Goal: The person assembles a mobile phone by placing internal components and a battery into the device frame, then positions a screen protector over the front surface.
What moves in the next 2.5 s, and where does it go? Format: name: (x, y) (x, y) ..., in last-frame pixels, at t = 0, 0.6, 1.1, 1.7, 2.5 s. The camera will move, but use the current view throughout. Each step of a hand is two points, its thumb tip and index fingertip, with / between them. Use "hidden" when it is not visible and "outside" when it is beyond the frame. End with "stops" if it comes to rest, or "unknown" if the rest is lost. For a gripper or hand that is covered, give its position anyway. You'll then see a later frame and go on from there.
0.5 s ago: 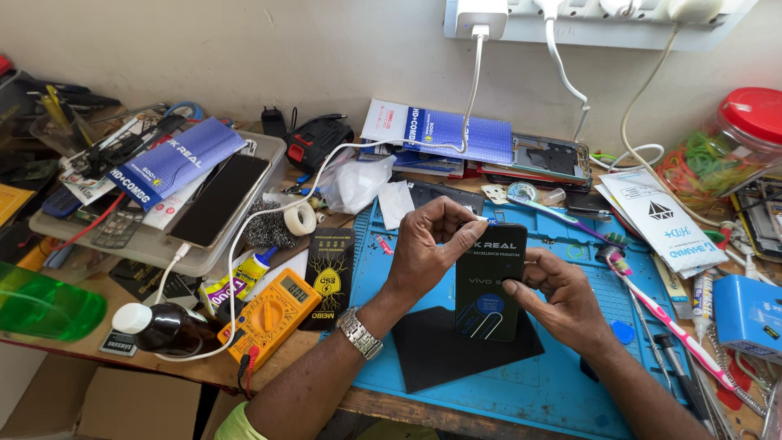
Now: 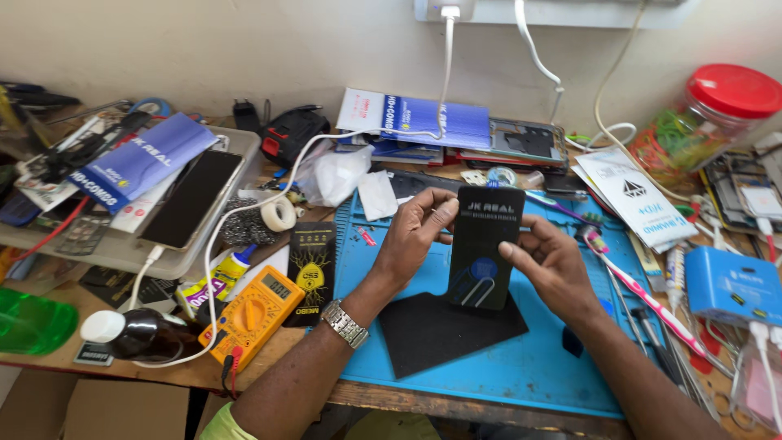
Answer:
black phone with JK REAL screen protector: (485, 248) (506, 229) (504, 232) (494, 225) (494, 227)
left hand: (453, 206)/(463, 206) (479, 236)/(471, 226) (482, 242)/(486, 230) (475, 236)/(477, 227) (480, 240)/(478, 227)
right hand: (505, 250)/(500, 224) (526, 229)/(521, 207) (523, 231)/(519, 204) (507, 252)/(509, 215) (508, 246)/(506, 216)

